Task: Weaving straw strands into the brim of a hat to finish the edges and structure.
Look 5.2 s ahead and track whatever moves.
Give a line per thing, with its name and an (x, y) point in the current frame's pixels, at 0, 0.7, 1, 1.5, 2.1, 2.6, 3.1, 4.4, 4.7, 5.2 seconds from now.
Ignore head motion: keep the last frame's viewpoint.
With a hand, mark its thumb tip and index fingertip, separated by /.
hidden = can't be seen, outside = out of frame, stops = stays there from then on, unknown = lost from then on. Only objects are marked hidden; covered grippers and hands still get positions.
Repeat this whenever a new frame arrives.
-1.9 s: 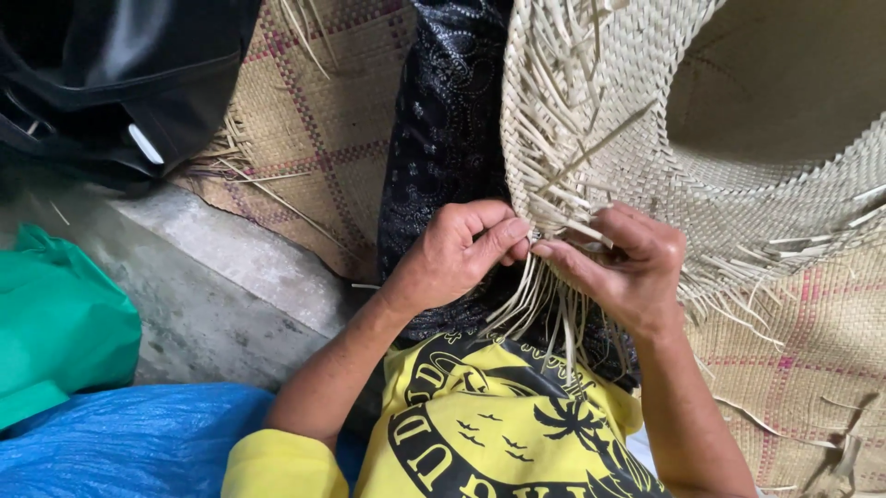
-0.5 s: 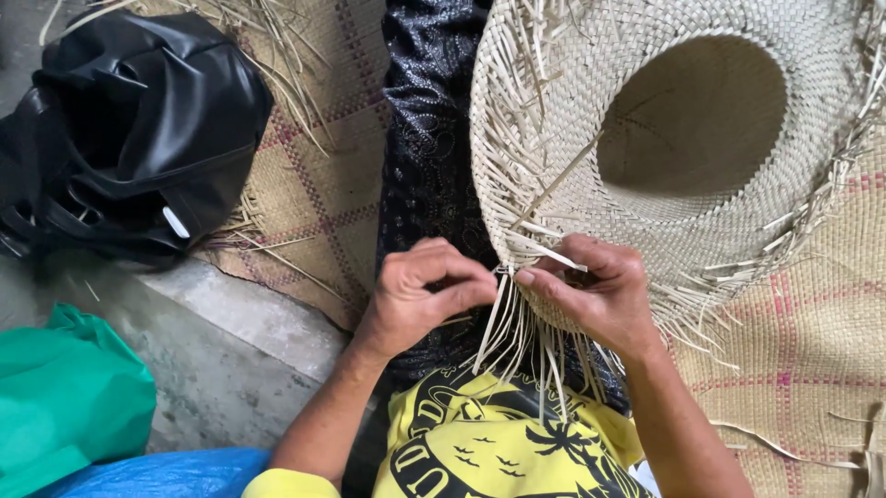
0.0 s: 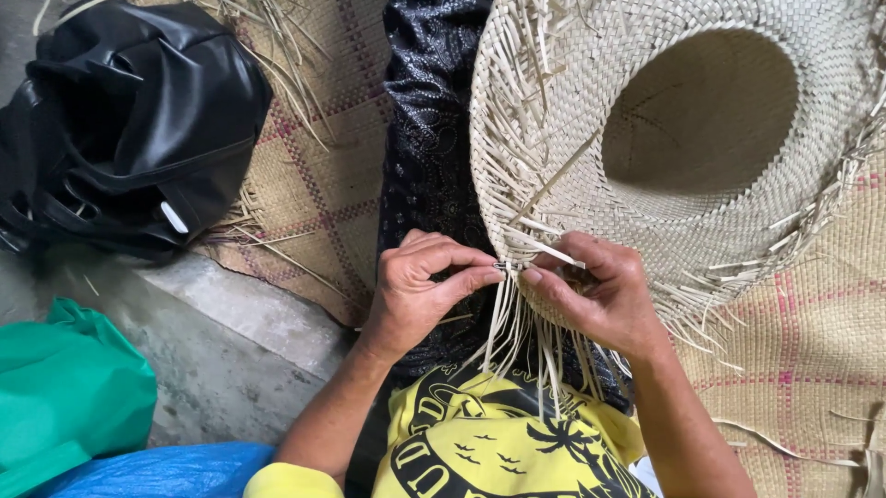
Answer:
small metal weaving tool with pale handle: hidden hidden (650, 280) (593, 284) (651, 292) (571, 274) hidden hidden hidden hidden
left hand: (495, 276)/(490, 264) (508, 274)/(490, 273) (502, 266)/(495, 265) (499, 242)/(491, 256) (502, 243)/(496, 262) (495, 243)/(494, 266) (503, 245)/(501, 270) (491, 265)/(495, 268) (492, 291)/(499, 295) (497, 306)/(503, 300)
right hand: (531, 274)/(535, 274) (525, 268)/(536, 267) (524, 264)/(564, 276) (548, 271)/(563, 273) (544, 259)/(556, 270) (535, 260)/(555, 274) (537, 258)/(551, 273) (523, 270)/(558, 277) (524, 266)/(543, 276) (529, 269)/(536, 270)

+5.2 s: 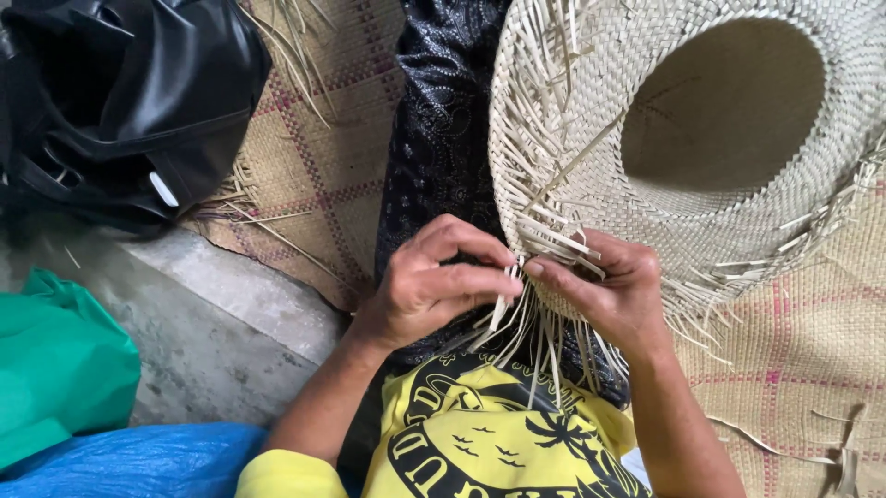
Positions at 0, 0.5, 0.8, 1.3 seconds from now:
woven straw hat: (696, 127) (696, 123) (705, 127) (724, 118)
left hand: (509, 298)/(517, 292) (504, 272)/(500, 257) (513, 271)/(502, 249) (530, 264)/(506, 243)
right hand: (537, 262)/(545, 263) (538, 265)/(544, 264) (536, 269)/(540, 276) (553, 266)/(562, 267)

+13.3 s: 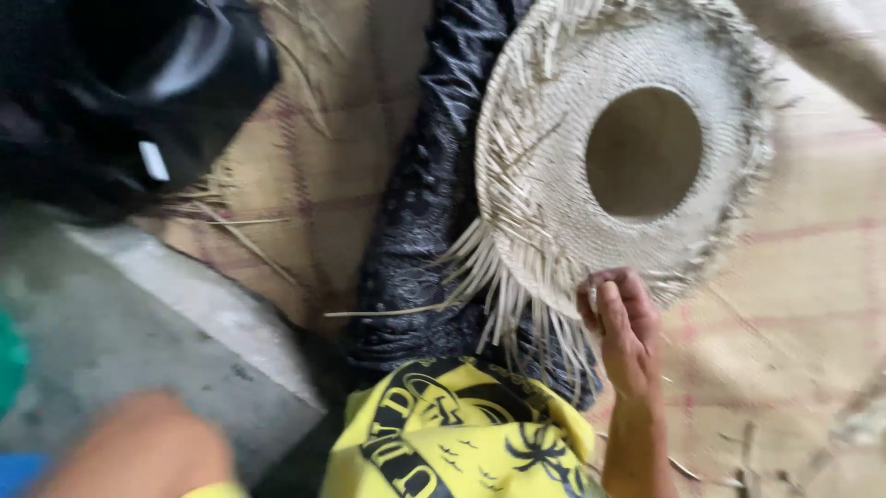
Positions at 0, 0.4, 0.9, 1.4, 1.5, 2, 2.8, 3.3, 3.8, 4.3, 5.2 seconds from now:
woven straw hat: (623, 156) (614, 146) (624, 141) (621, 141) (623, 141) (628, 144) (637, 138) (636, 141) (637, 143) (635, 145) (618, 143)
small metal weaving tool with pale handle: hidden (548, 280) (534, 259) hidden hidden hidden hidden hidden hidden hidden (557, 271)
left hand: (274, 221)/(245, 112) (475, 231)/(467, 228) (493, 218)/(486, 235) (500, 216)/(499, 232) (498, 219)/(497, 236) (492, 224)/(495, 245) (519, 234)/(527, 231) (507, 246)/(500, 241) (510, 241)/(506, 225) (515, 236)/(492, 225) (493, 226)/(483, 235)
right hand: (598, 288)/(588, 295) (519, 268)/(529, 279) (510, 245)/(523, 258) (511, 247)/(523, 260) (512, 247)/(523, 261) (498, 251)/(514, 261) (529, 254)/(527, 256) (527, 257)/(528, 257) (525, 256)/(526, 257) (518, 254)/(524, 257) (525, 264)/(543, 271)

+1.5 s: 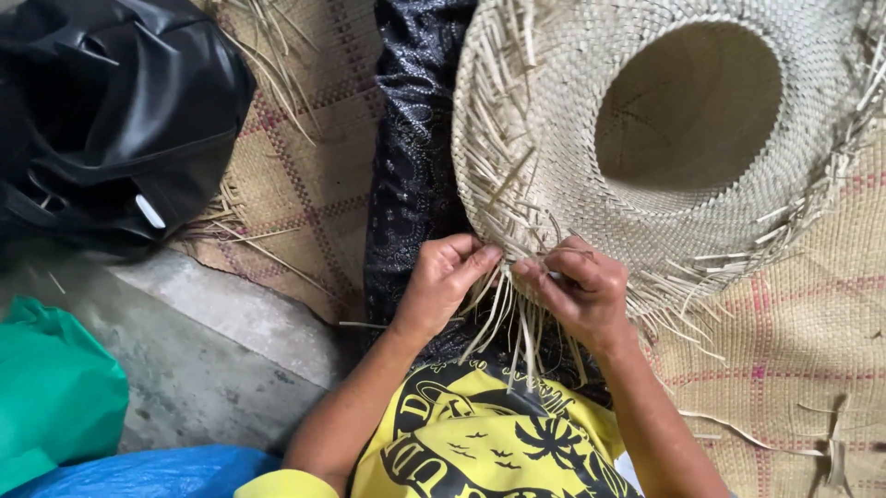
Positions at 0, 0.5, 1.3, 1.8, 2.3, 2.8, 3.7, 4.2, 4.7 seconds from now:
woven straw hat: (667, 125) (672, 133) (675, 141) (676, 139) (678, 142) (679, 139) (657, 133) stops
small metal weaving tool with pale handle: hidden hidden hidden hidden hidden hidden (577, 293) (563, 283) (631, 313)
left hand: (499, 243)/(499, 261) (489, 254)/(493, 278) (505, 288)/(513, 286) (494, 299)/(487, 290) (500, 288)/(494, 270) (507, 279)/(484, 262) (492, 253)/(484, 259) (488, 255)/(485, 271) (492, 255)/(487, 270)
right hand: (524, 263)/(538, 278) (506, 271)/(527, 280) (536, 284)/(535, 283) (536, 283)/(538, 282) (534, 282)/(536, 282) (529, 275)/(538, 276) (539, 285)/(561, 291) (529, 268)/(548, 280) (529, 266)/(546, 282)

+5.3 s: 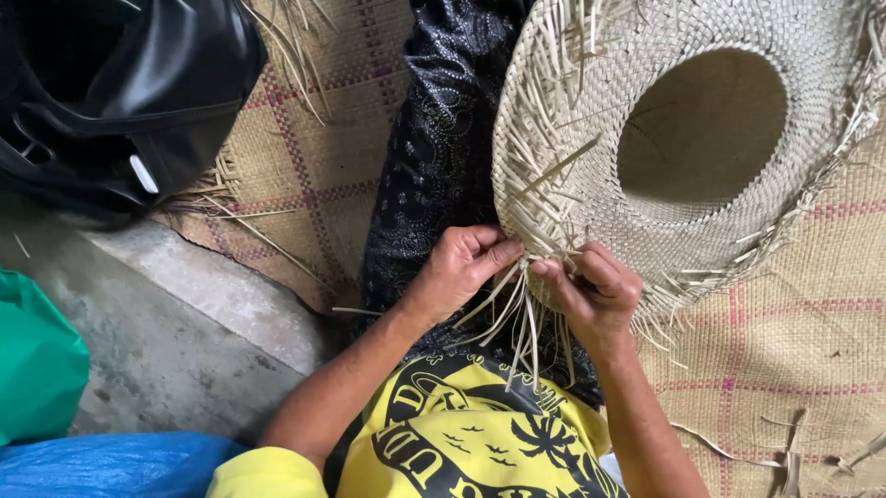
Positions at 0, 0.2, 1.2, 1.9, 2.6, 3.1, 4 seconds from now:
woven straw hat: (685, 138) (689, 137) (686, 151) (695, 154) stops
left hand: (523, 242)/(525, 256) (517, 245)/(511, 273) (512, 256)/(499, 289) (518, 323)/(528, 318) (521, 280)/(516, 265) (550, 291)/(529, 280) (530, 245)/(512, 262)
right hand: (541, 262)/(561, 283) (543, 264)/(559, 284) (519, 275)/(544, 286) (547, 281)/(556, 287) (546, 283)/(557, 289) (543, 282)/(552, 287) (586, 299)/(606, 313)

